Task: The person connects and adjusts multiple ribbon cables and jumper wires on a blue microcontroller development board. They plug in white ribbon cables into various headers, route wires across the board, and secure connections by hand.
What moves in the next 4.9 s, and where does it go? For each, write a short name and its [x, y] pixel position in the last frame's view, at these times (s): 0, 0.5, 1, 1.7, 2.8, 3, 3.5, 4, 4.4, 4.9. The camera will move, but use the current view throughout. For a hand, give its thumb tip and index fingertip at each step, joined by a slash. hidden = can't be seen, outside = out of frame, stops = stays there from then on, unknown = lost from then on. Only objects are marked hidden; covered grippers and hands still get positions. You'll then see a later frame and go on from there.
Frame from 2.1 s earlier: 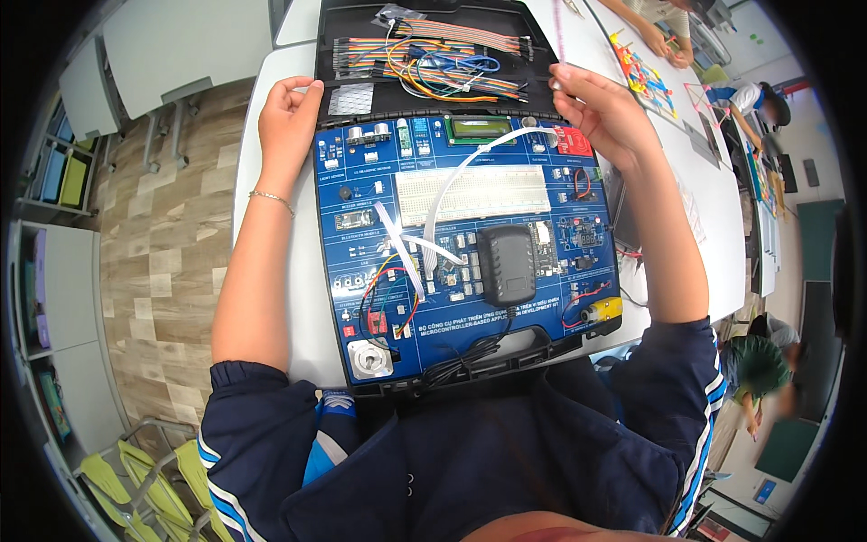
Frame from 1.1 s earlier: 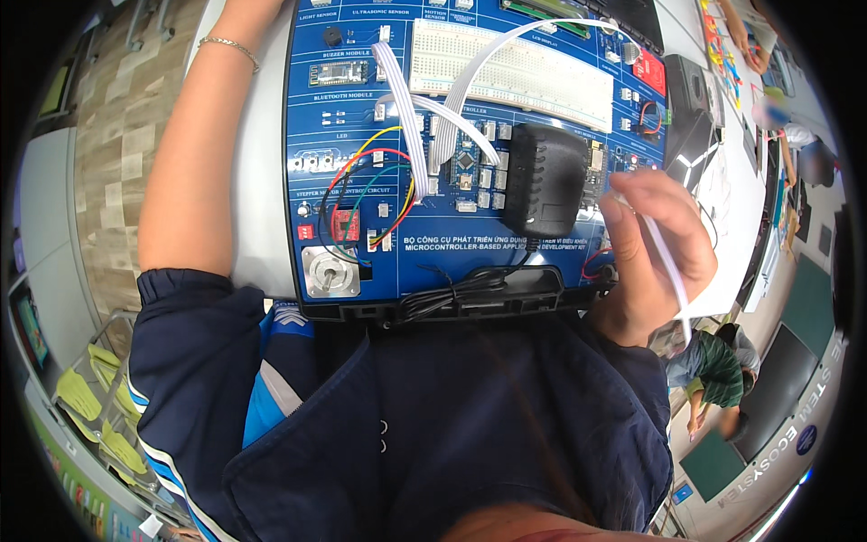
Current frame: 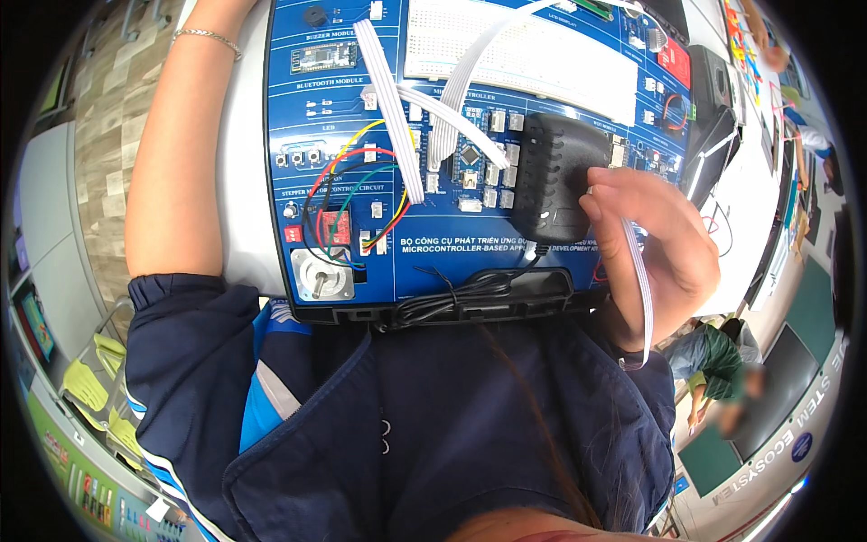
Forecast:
white ribbon cable: [642, 275] [607, 279] [615, 274] [589, 283] [582, 300] [588, 286] stops
right hand: [594, 203]/[599, 188] [565, 214]/[572, 202] [561, 225]/[567, 209] [540, 251]/[524, 228] [524, 274]/[522, 248] [528, 264]/[526, 236] [531, 258]/[528, 232] [527, 262]/[526, 233] [530, 262]/[527, 234] [532, 254]/[530, 230]

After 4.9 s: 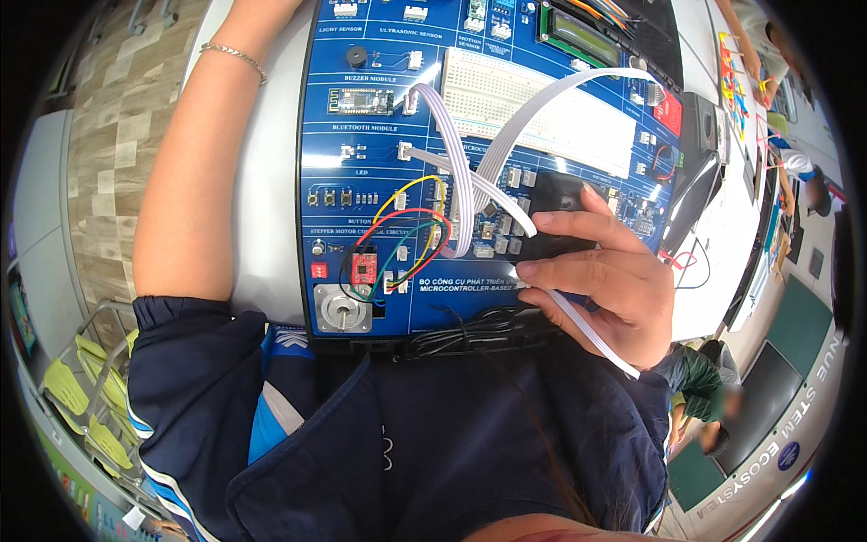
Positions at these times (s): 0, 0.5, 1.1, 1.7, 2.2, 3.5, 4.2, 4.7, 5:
white ribbon cable: [577, 320] [578, 321] [579, 321] [581, 323] [584, 326] [579, 323] [582, 322] [586, 325] [638, 303]
right hand: [530, 294]/[531, 275] [526, 300]/[529, 274] [525, 300]/[528, 273] [527, 303]/[531, 276] [543, 293]/[534, 280] [536, 289]/[531, 275] [531, 294]/[530, 275] [535, 300]/[540, 279] [572, 239]/[586, 221]

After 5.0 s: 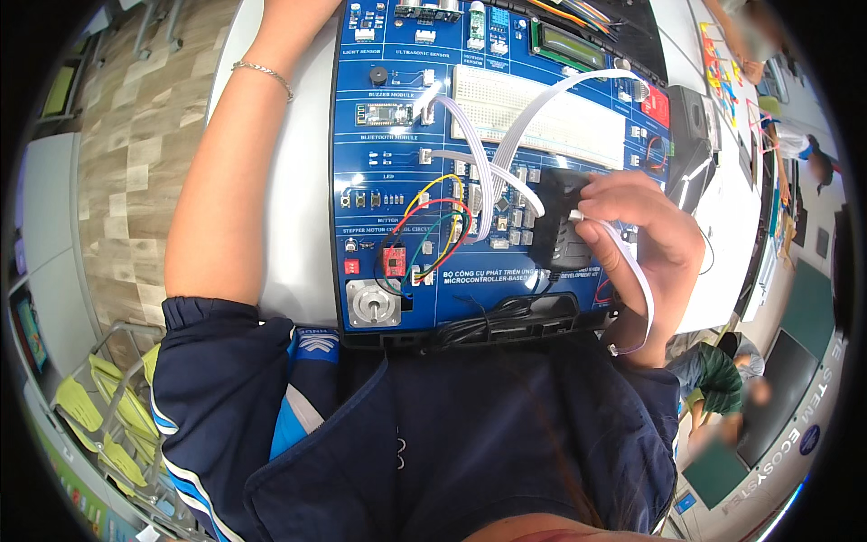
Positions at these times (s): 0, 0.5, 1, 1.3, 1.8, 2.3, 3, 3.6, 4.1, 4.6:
white ribbon cable: [641, 278] [678, 272] [700, 226] [697, 232] [707, 192] [723, 191] [704, 185] [691, 149] [697, 172] [675, 190]
right hand: [575, 226]/[585, 208] [605, 180]/[613, 166] [621, 185]/[613, 144] [634, 203]/[621, 167] [684, 169]/[667, 163] [590, 162]/[592, 145] [620, 148]/[598, 102] [626, 144]/[606, 114] [616, 152]/[613, 126] [565, 177]/[570, 158]

